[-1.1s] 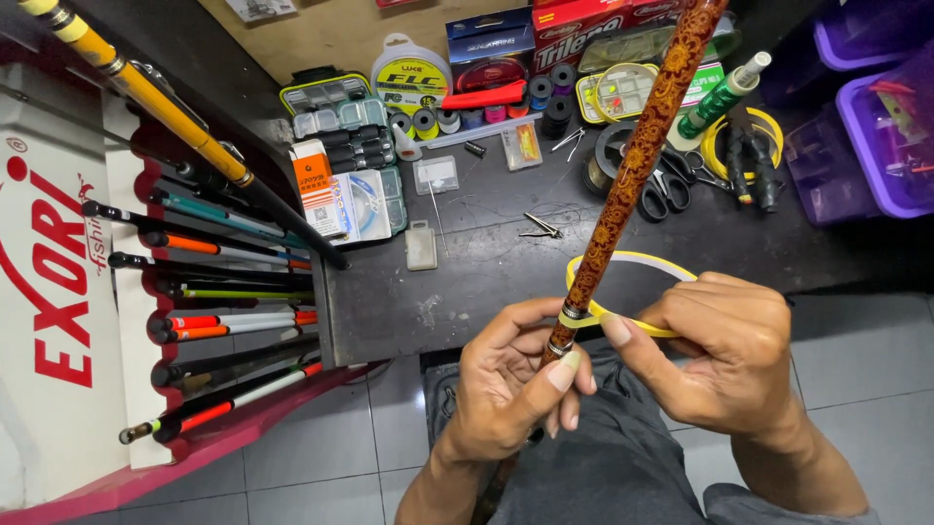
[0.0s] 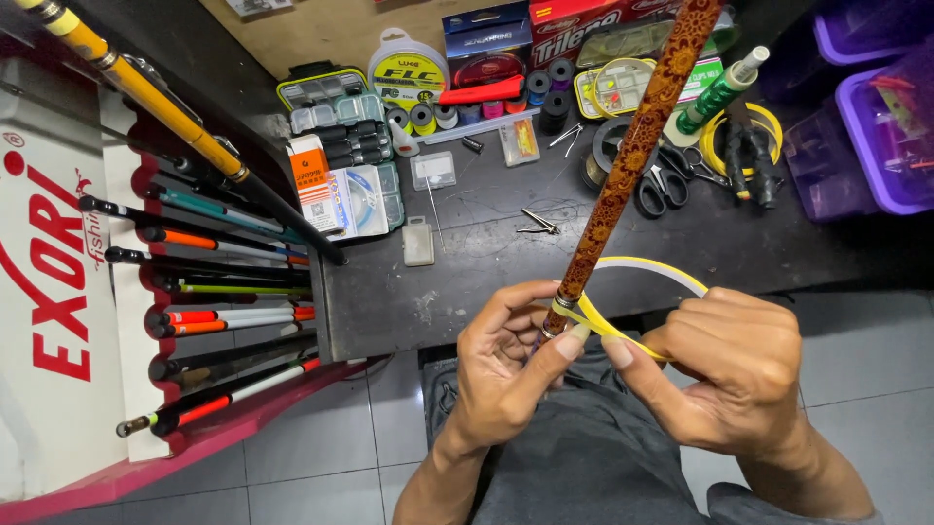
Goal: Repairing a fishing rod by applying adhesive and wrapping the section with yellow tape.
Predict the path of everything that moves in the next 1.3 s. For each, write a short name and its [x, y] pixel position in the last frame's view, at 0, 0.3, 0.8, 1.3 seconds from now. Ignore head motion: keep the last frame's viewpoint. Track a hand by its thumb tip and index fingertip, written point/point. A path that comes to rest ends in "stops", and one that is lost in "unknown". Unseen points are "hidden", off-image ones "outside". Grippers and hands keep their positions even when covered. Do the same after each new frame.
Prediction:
brown and orange patterned fishing rod: [613, 204] [623, 207] [639, 209] [626, 242]
thin roll of yellow tape: [642, 302] [639, 296] [628, 304] [604, 352]
left hand: [574, 338]/[564, 288] [569, 349]/[579, 305] [575, 345]/[581, 323] [579, 363]/[576, 354]
right hand: [610, 334]/[656, 371] [607, 319]/[650, 361] [605, 332]/[641, 365] [629, 338]/[606, 329]

